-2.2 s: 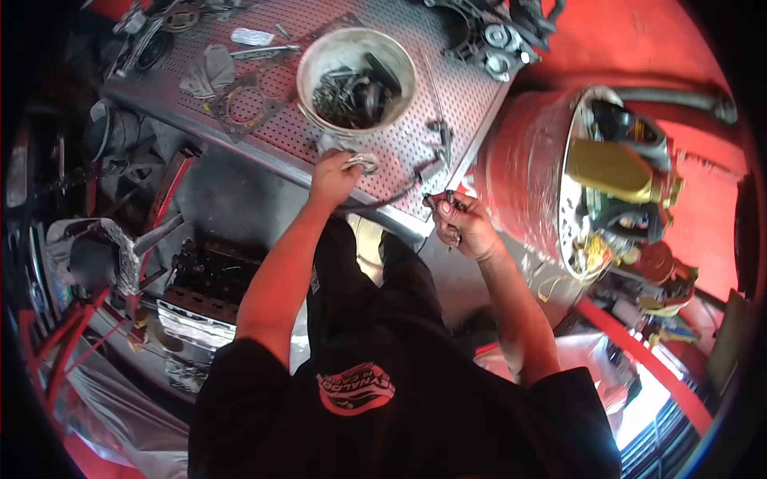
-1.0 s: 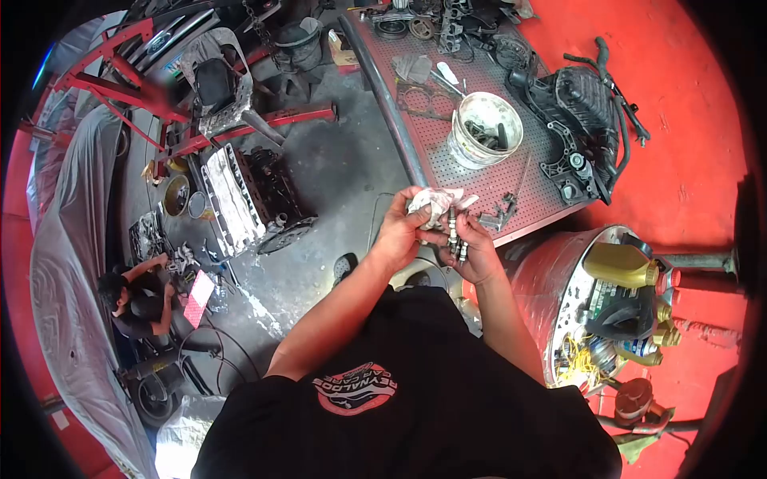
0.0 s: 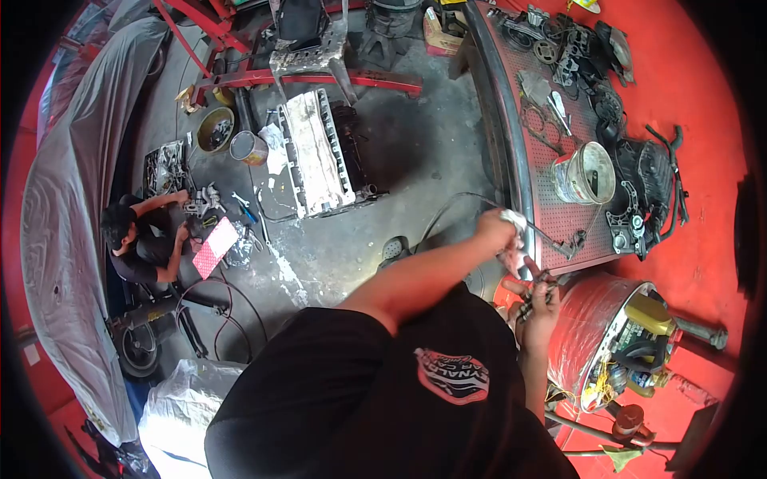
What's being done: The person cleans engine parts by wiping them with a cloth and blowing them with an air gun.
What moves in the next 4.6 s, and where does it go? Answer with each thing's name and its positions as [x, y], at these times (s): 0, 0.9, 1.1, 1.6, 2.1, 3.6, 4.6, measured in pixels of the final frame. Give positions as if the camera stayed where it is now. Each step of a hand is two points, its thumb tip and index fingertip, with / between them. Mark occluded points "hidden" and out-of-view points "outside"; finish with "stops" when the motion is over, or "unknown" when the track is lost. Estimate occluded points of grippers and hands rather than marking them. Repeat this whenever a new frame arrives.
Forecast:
white cloth rag: [513, 237] [550, 301] [550, 284] [563, 251] [556, 214] stops
metal air gun with long nozzle: [576, 242] [576, 242] [576, 242] [576, 242] [578, 241] [587, 290] [611, 265]
bunch of spark plugs: [530, 303] [542, 315] [559, 310] [598, 277] [615, 287] [581, 293] [601, 291]
left hand: [526, 239]/[529, 235] [555, 294]/[572, 286] [564, 287]/[568, 284] [590, 252]/[591, 246] [563, 252]/[576, 238] [575, 308]/[571, 294] [603, 281]/[597, 274]
right hand: [545, 279]/[541, 268] [568, 297]/[561, 289] [576, 300]/[569, 293] [606, 274]/[603, 271] [624, 290]/[618, 273] [596, 291]/[589, 277] [609, 287]/[603, 269]

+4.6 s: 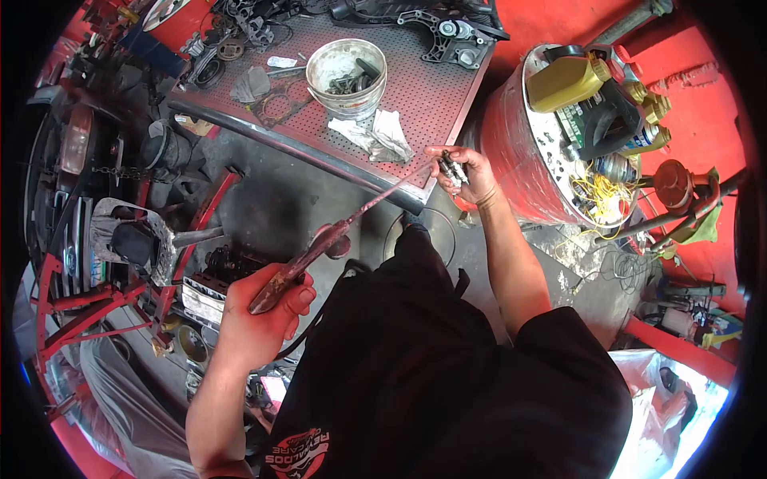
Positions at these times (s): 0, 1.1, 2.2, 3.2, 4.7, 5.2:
white cloth rag: [374, 137] [374, 137] [374, 137] [374, 137] [372, 209] [410, 114]
metal air gun with long nozzle: [314, 253] [310, 224] [302, 258] [423, 110] [400, 117] [400, 117]
bunch of spark plugs: [453, 170] [438, 162] [442, 154] [472, 140] [394, 210] [446, 148]
left hand: [313, 292]/[309, 286] [310, 292]/[281, 271] [303, 315]/[287, 286] [433, 133]/[426, 113] [352, 195]/[363, 192] [401, 123]/[408, 110]
right hand: [457, 154]/[428, 150] [433, 172]/[428, 111] [429, 153]/[428, 144] [468, 125]/[463, 129] [384, 190]/[380, 200] [431, 125]/[419, 122]

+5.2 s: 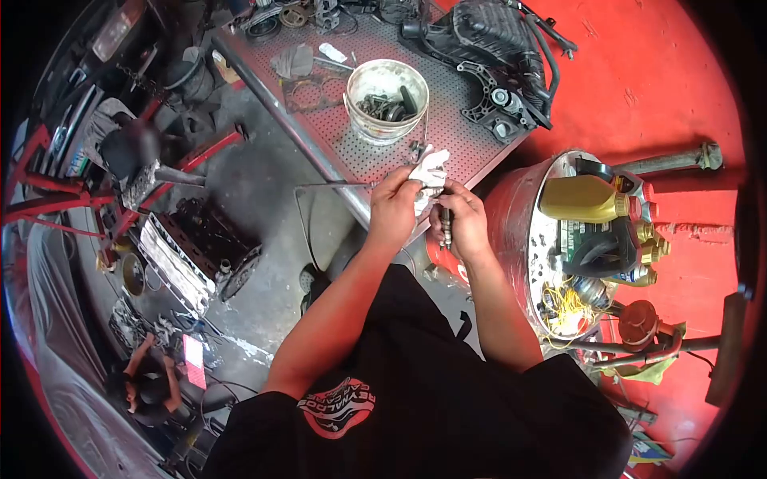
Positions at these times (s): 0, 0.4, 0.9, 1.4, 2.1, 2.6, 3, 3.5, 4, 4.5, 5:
white cloth rag: [428, 176] [449, 170] [411, 172] [396, 248] [271, 227] [316, 198] [365, 229] [399, 208] [364, 235] [338, 245] [340, 260]
bunch of spark plugs: [446, 224] [462, 212] [449, 190] [427, 211] [404, 193] [404, 193] [404, 193] [404, 193] [404, 193] [404, 193] hidden
left hand: [416, 184]/[428, 173] [436, 184]/[437, 169] [418, 162]/[420, 162] [400, 234]/[387, 247] [273, 207]/[279, 218] [331, 181]/[332, 183] [365, 206]/[367, 199] [389, 210]/[390, 204] [353, 218]/[368, 219] [328, 233]/[334, 239] [325, 245]/[329, 252]
right hand: [442, 195]/[432, 187] [453, 175]/[451, 165] [451, 164]/[449, 160] [424, 199]/[423, 200] [401, 180]/[420, 185] [337, 212]/[334, 194] [398, 217]/[376, 213] [402, 212]/[388, 219] [379, 245]/[381, 212] [391, 203]/[399, 203] [397, 185]/[400, 191]

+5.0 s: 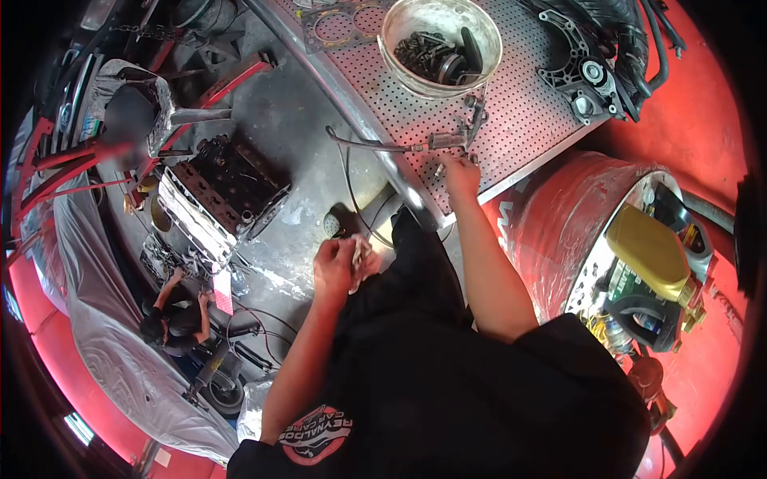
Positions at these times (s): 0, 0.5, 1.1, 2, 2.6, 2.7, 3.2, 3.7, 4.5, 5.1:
white cloth rag: [361, 259] [344, 278] [251, 310] [283, 297] [280, 235] [325, 297] [261, 297] [247, 290] [360, 253] [345, 275]
spark plug: [441, 169] [370, 264] [286, 298] [332, 294] [364, 253] [355, 255] [312, 266] [272, 275] hidden hidden
left hand: [344, 239]/[349, 244] [344, 280]/[340, 263] [254, 311]/[245, 300] [269, 293]/[270, 281] [269, 225]/[283, 207] [296, 258]/[307, 233] [252, 293]/[253, 254] [240, 278]/[241, 263] [351, 202]/[372, 194] [332, 247]/[342, 248]
right hand: [443, 160]/[446, 165] [371, 249]/[362, 253] [280, 288]/[282, 277] [341, 301]/[329, 293] [358, 271]/[357, 240] [374, 248]/[375, 210] [332, 304]/[334, 269] [271, 275]/[269, 265] [360, 228]/[358, 201] [457, 160]/[467, 155]

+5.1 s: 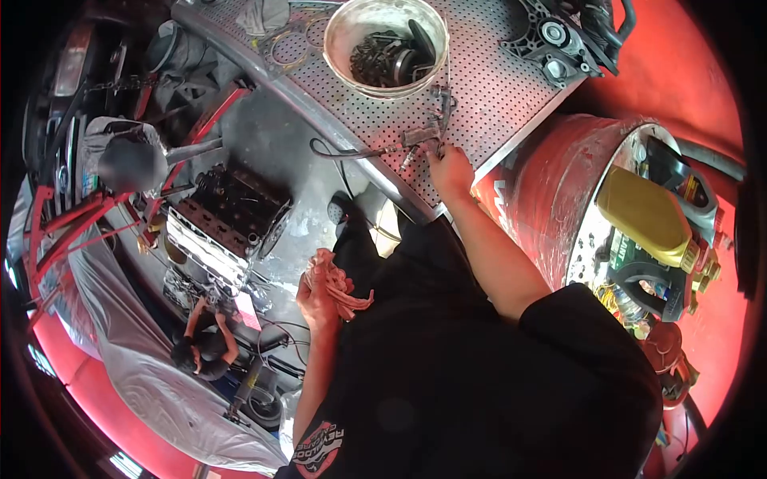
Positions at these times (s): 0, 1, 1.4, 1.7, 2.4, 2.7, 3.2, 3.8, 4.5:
white cloth rag: [336, 285] [303, 320] [308, 332] [312, 339] [362, 286] [363, 291] [338, 291] [321, 314] [310, 328]
spark plug: [434, 148] [289, 347] [305, 351] [335, 333] hidden hidden hidden hidden hidden
spark plug: hidden [404, 221] [404, 221] [404, 221] [436, 167] [451, 142] [457, 147] [371, 280] hidden
left hand: [318, 263]/[330, 261] [289, 295]/[297, 287] [297, 321]/[304, 308] [311, 332]/[317, 320] [350, 268]/[349, 266] [348, 278]/[353, 271] [326, 271]/[333, 262] [320, 313]/[310, 306] [313, 325]/[317, 312]
right hand: [431, 153]/[441, 146] [294, 345]/[291, 338] [300, 346]/[294, 330] [329, 322]/[325, 300] [436, 164]/[439, 149] [457, 155]/[449, 148] [462, 158]/[452, 141] [351, 285]/[353, 271] [307, 348]/[302, 327]

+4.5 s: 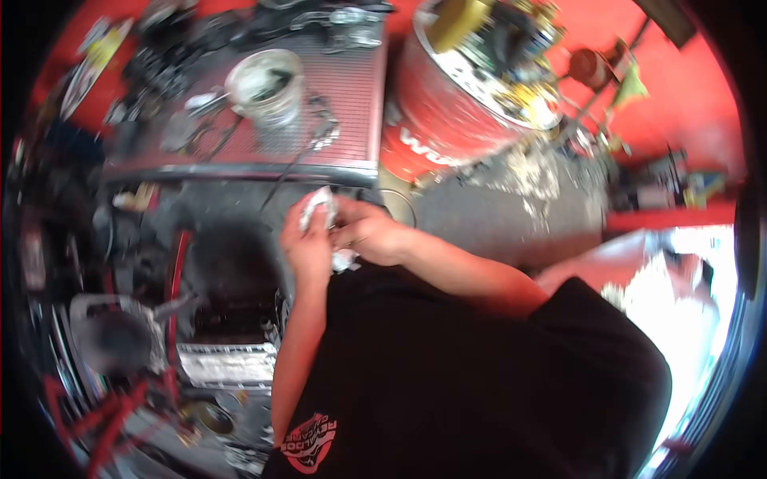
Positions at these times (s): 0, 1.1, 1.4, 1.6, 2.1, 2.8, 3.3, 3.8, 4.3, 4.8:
white cloth rag: [324, 219] [347, 175] [358, 166] [368, 172] [331, 167] [341, 218] [347, 139] [368, 199] [374, 166] [363, 94]
spark plug: hidden hidden hidden hidden hidden [333, 131] [347, 121] [349, 161] [388, 151] [373, 126]
left hand: [322, 207]/[317, 195] [323, 134]/[331, 141] [343, 129]/[341, 130] [350, 140]/[345, 141] [326, 149]/[318, 151] [311, 190]/[321, 192] [338, 131]/[330, 128] [338, 176]/[337, 177] [363, 143]/[360, 144] [334, 129]/[324, 122]
right hand: [331, 230]/[313, 210] [371, 151]/[367, 148] [352, 121]/[344, 127] [346, 128]/[344, 139] [324, 133]/[312, 156] [342, 129]/[333, 123] [343, 125]/[338, 128] [348, 167]/[341, 165] [381, 158]/[373, 155] [374, 127]/[370, 126]

